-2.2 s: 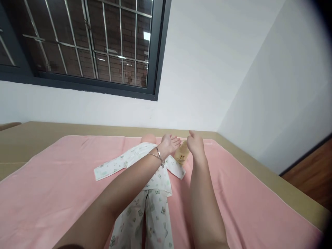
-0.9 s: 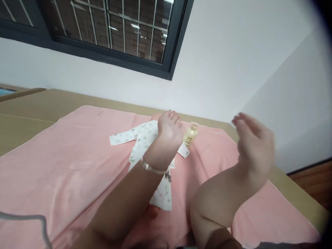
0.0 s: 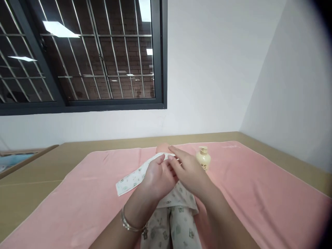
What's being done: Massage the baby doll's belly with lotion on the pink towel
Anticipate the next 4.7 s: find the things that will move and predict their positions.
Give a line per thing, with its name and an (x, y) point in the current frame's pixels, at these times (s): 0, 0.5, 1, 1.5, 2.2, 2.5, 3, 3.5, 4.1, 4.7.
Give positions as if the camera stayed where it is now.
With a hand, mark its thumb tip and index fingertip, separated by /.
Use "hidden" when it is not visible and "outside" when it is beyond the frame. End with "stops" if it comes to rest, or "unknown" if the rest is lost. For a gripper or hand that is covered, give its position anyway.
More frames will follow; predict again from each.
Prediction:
baby doll in white patterned pajamas: (174, 194) (174, 194) (174, 194) (174, 194) (174, 194) (167, 196) stops
right hand: (172, 157)/(168, 147) (122, 221)/(123, 181) (125, 228)/(131, 175) (153, 178)/(153, 149) (154, 171)/(155, 149) (161, 165)/(155, 160) (163, 165)/(159, 159) (165, 163)/(164, 157) (166, 164)/(169, 158) (166, 164)/(168, 160)

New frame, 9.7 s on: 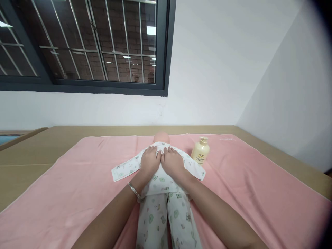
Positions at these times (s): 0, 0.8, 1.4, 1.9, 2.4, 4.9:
baby doll in white patterned pajamas: (163, 183) (164, 183) (162, 185) (164, 183) (163, 184) (172, 176)
left hand: (159, 151)/(157, 147) (157, 152)/(157, 151) (157, 151)/(156, 145) (154, 151)/(153, 144) (153, 151)/(151, 143) (154, 150)/(154, 146)
right hand: (162, 154)/(165, 147) (162, 153)/(165, 145) (161, 158)/(164, 149) (160, 153)/(159, 144) (158, 156)/(157, 148) unknown

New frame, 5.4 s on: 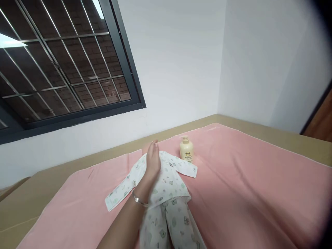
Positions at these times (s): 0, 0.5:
left hand: (155, 144)/(158, 140) (167, 139)/(177, 138)

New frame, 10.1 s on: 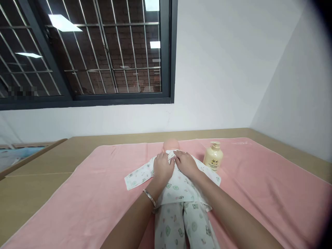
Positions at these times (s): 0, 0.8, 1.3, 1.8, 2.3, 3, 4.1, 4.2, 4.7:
right hand: (176, 156)/(173, 153) (177, 157)/(175, 158) (176, 157)/(173, 152) (176, 158)/(176, 154) (176, 157)/(174, 156) (176, 157)/(172, 152) (176, 161)/(177, 153) (175, 166)/(176, 155) (176, 158)/(177, 151)

